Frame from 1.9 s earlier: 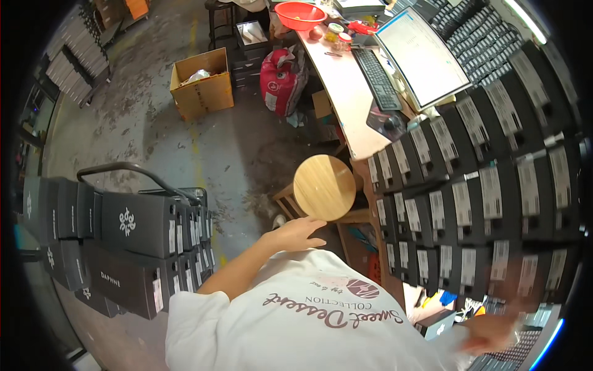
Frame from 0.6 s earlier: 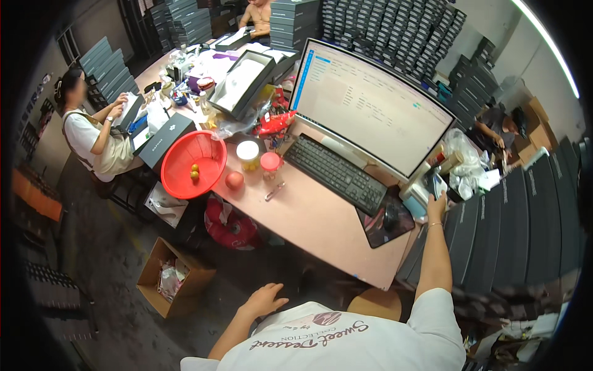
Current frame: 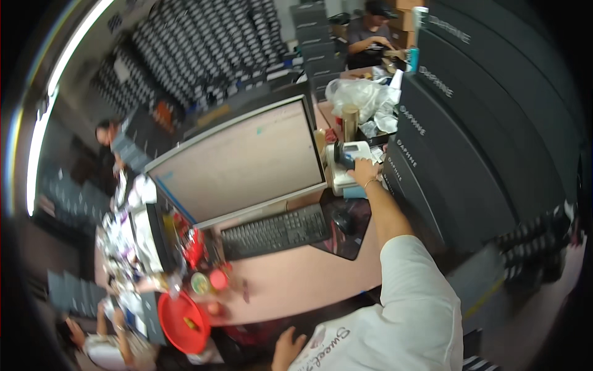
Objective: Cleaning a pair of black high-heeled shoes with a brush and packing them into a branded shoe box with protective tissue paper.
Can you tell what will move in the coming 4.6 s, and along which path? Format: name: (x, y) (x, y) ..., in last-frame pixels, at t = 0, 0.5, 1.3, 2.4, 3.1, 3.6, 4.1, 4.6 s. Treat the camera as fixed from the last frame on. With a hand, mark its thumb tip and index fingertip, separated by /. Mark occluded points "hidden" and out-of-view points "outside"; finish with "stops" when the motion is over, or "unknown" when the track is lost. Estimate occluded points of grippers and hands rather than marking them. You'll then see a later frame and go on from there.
handheld barcode scanner: (345, 160) (340, 288) (471, 314) (527, 257) (548, 237) hidden hidden hidden
left hand: (304, 336)/(293, 328) (305, 340)/(302, 324) (402, 352)/(399, 335) (399, 309)/(391, 308) (407, 309)/(400, 310) (401, 312)/(395, 314) (396, 318)/(391, 320) (395, 321)/(391, 323)
right hand: (349, 173)/(357, 160) (337, 309)/(345, 295) (461, 322)/(461, 320) (518, 271)/(518, 269) (541, 254)/(541, 251) unknown

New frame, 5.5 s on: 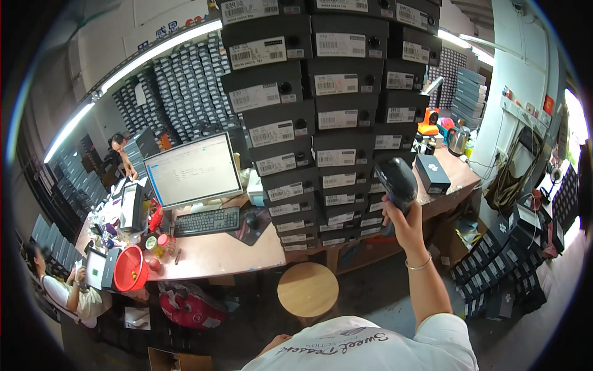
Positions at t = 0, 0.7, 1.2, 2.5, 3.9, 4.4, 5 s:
handheld barcode scanner: (397, 183) (384, 256) (373, 275) (353, 246) (300, 305) (290, 291) (293, 204)
left hand: (292, 334)/(291, 337) (297, 337)/(296, 339) (294, 332)/(292, 334) (285, 343)/(285, 343) (267, 345)/(269, 346) (268, 344)/(269, 346) (274, 339)/(275, 341)
right hand: (387, 202)/(385, 199) (375, 271)/(376, 270) (365, 288)/(367, 288) (344, 260)/(346, 257) (294, 320)/(300, 313) (286, 304)/(292, 296) (284, 225)/(291, 216)

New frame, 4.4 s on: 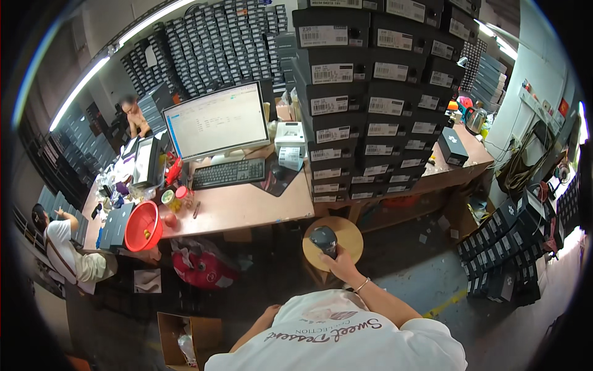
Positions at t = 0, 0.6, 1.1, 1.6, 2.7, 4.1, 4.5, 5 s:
handheld barcode scanner: (324, 240) (349, 141) (351, 156) (345, 167) (358, 252) (234, 204) (234, 185) (281, 121)
strip of barcode labels: (290, 158) (290, 158) (290, 158) (290, 158) hidden (284, 154) (248, 136) (301, 238)
left hand: (285, 304)/(285, 307) (291, 299)/(291, 301) (288, 296)/(288, 299) (289, 296)/(288, 298) (357, 276)/(356, 270) (241, 212)/(240, 214) (238, 197)/(237, 196) (286, 132)/(283, 123)
right hand: (321, 253)/(326, 245) (340, 161)/(345, 153) (342, 177)/(346, 167) (335, 188)/(340, 176) (355, 263)/(355, 263) (297, 148)/(300, 151) (251, 140)/(261, 141) (316, 258)/(323, 256)

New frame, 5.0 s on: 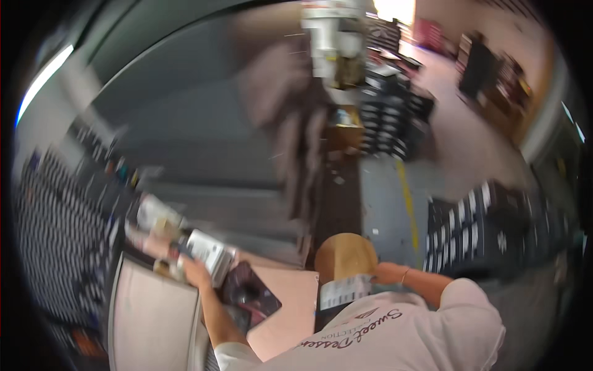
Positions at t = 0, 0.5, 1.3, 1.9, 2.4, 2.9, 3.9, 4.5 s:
strip of barcode labels: (345, 293) (405, 255) (397, 155) (346, 108) (310, 109) (248, 104) (252, 101) (255, 109)
left hand: (199, 256)/(184, 253) (210, 260)/(192, 259) (383, 150)/(384, 151) (339, 111)/(338, 114) (303, 116)/(298, 118) (249, 109)/(249, 111) (263, 102)/(256, 99) (260, 117)/(256, 117)
right hand: (373, 283)/(369, 276) (402, 252)/(402, 251) (409, 165)/(406, 166) (360, 111)/(359, 112) (315, 106)/(315, 107) (256, 97)/(254, 97) (253, 103)/(252, 105) (248, 106)/(247, 104)

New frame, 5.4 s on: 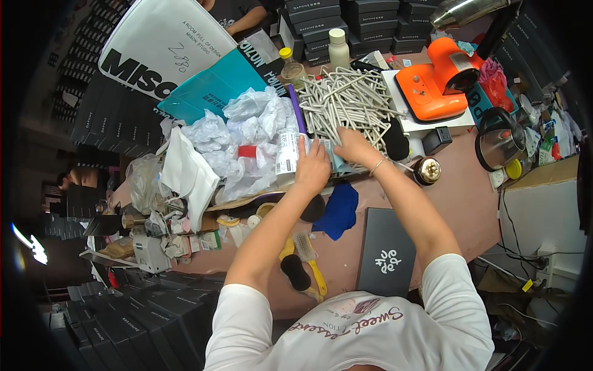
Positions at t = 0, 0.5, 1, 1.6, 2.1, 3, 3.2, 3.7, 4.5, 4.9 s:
strip of barcode labels: (310, 156) (313, 171) stops
dark grey shoe box base: (387, 255) (387, 255) (387, 259) (382, 261) (387, 275) (313, 284) stops
dark grey shoe box lid with white logo: (388, 254) (388, 254) (387, 260) (383, 262) (396, 273) (310, 284) (310, 287) (310, 286) (310, 286) (311, 278)
yellow-handled brush: (311, 262) (311, 262) (311, 262) (335, 251) (330, 250) (334, 258) stops
black oval shoe sponge: (296, 273) (296, 273) (296, 273) (297, 227) (297, 234) (297, 232) (302, 224) (310, 212) (291, 224) (323, 219)
grey-beige rag: (309, 292) (307, 290) (305, 289) (311, 247) (307, 252) (330, 243) stops
left hand: (325, 166)/(323, 155) (338, 260)/(329, 245) (320, 288)/(298, 282) (344, 233)/(333, 218) (326, 256)/(327, 239) (307, 292)/(296, 284) (288, 281)/(274, 273) (254, 216)/(249, 201) (281, 250)/(269, 240) (308, 280)/(291, 278)
right hand: (336, 144)/(341, 133) (414, 206)/(420, 191) (401, 274)/(407, 260) (396, 279)/(403, 265) (413, 292)/(409, 276) (321, 251)/(321, 228) (319, 229)/(316, 215) (312, 228)/(308, 207) (305, 233)/(301, 216) (337, 202)/(337, 188)

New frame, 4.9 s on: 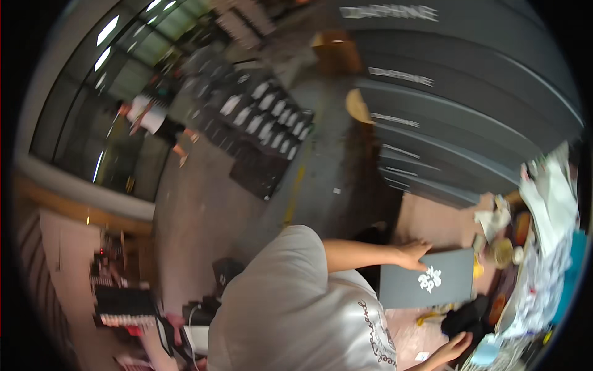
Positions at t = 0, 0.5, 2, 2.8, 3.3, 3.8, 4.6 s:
dark grey shoe box base: (426, 279) (429, 280) (456, 284) stops
dark grey shoe box lid with white logo: (427, 278) (432, 278) (455, 231) stops
black high-heeled shoe: hidden hidden (415, 311) (428, 277) (427, 273) (427, 272) (432, 257)
black high-heeled shoe: hidden hidden (433, 257) (459, 262) (458, 259) (460, 259) hidden
white cardboard shoe insert: hidden hidden (422, 296) (435, 279) (430, 280) (433, 274) (451, 271)
left hand: (424, 271)/(430, 249) (424, 264)/(422, 252) (460, 303)/(451, 299) (460, 262)/(441, 278) (456, 251)/(447, 271) (457, 255)/(443, 277) (456, 238)/(450, 253)
right hand: (464, 332)/(468, 332) (410, 306)/(410, 302) (430, 306)/(436, 296) (423, 274)/(435, 279) (425, 293)/(430, 293) (419, 283)/(424, 281) (445, 280)/(443, 280)

